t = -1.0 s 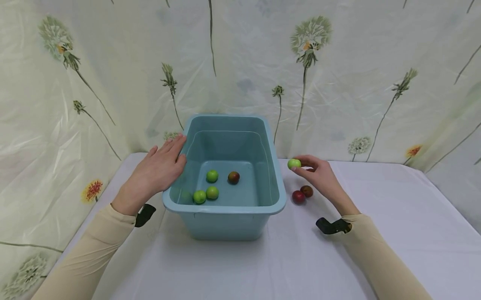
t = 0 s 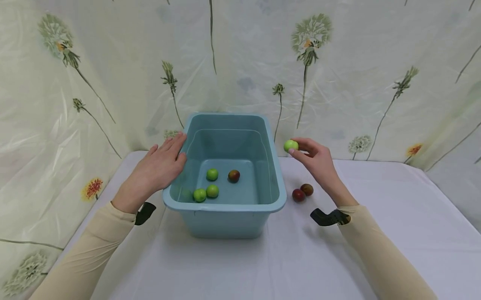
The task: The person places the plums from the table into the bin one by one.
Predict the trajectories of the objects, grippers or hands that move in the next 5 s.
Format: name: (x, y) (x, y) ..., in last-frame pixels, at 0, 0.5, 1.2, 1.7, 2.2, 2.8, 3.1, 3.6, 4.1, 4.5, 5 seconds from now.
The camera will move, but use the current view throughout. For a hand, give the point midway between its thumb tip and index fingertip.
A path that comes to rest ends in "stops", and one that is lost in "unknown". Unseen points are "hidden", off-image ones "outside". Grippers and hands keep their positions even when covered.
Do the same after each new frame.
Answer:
green plum: (291, 146) (288, 135) (277, 123) (260, 123) (244, 130) (230, 142) (228, 148) (243, 170) stops
right hand: (297, 145) (296, 136) (285, 124) (268, 123) (252, 131) (238, 144) (236, 149) (237, 149) (250, 141) (268, 138) (286, 142)

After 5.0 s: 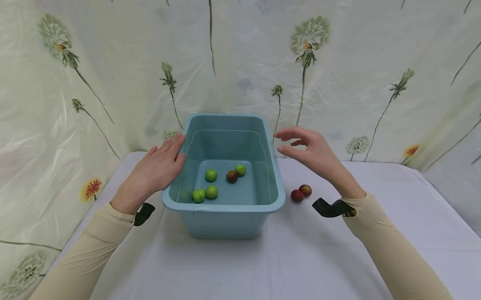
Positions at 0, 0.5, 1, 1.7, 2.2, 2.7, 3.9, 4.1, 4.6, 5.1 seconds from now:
red plum with yellow patch: (305, 190) (305, 190) (305, 190) (305, 190) (305, 190) (305, 189) (301, 170) (300, 166) (297, 159) (292, 149)
right hand: (285, 142) (301, 154) (308, 166) (311, 183) (311, 189) (311, 187) (307, 170) (306, 166) (305, 158) (300, 150)

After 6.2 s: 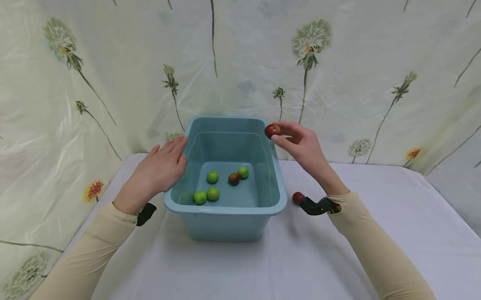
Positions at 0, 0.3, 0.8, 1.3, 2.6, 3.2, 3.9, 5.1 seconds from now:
red plum with yellow patch: (272, 131) (264, 129) (247, 131) (235, 137) (216, 183) stops
right hand: (281, 132) (272, 130) (256, 133) (244, 140) (247, 143) (272, 141) (296, 152) (306, 190)

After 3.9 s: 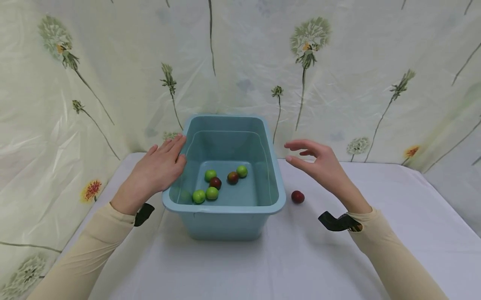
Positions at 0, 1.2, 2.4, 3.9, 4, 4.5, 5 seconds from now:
dark red plum: (298, 197) (298, 197) (296, 190) (290, 160) (290, 157) (288, 144) (279, 131)
right hand: (294, 151) (305, 189) (302, 188) (298, 159) (298, 157) (296, 145) (289, 132)

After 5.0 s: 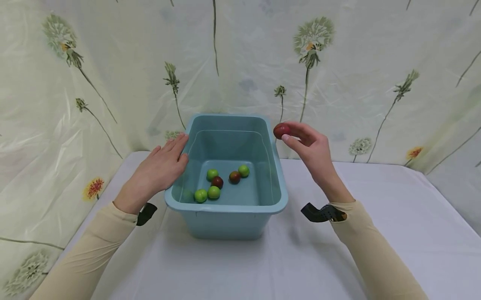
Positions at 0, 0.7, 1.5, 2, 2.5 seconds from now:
dark red plum: (282, 131) (265, 124) (238, 138) (233, 147) (232, 186)
right hand: (292, 132) (275, 124) (247, 138) (241, 148) unknown

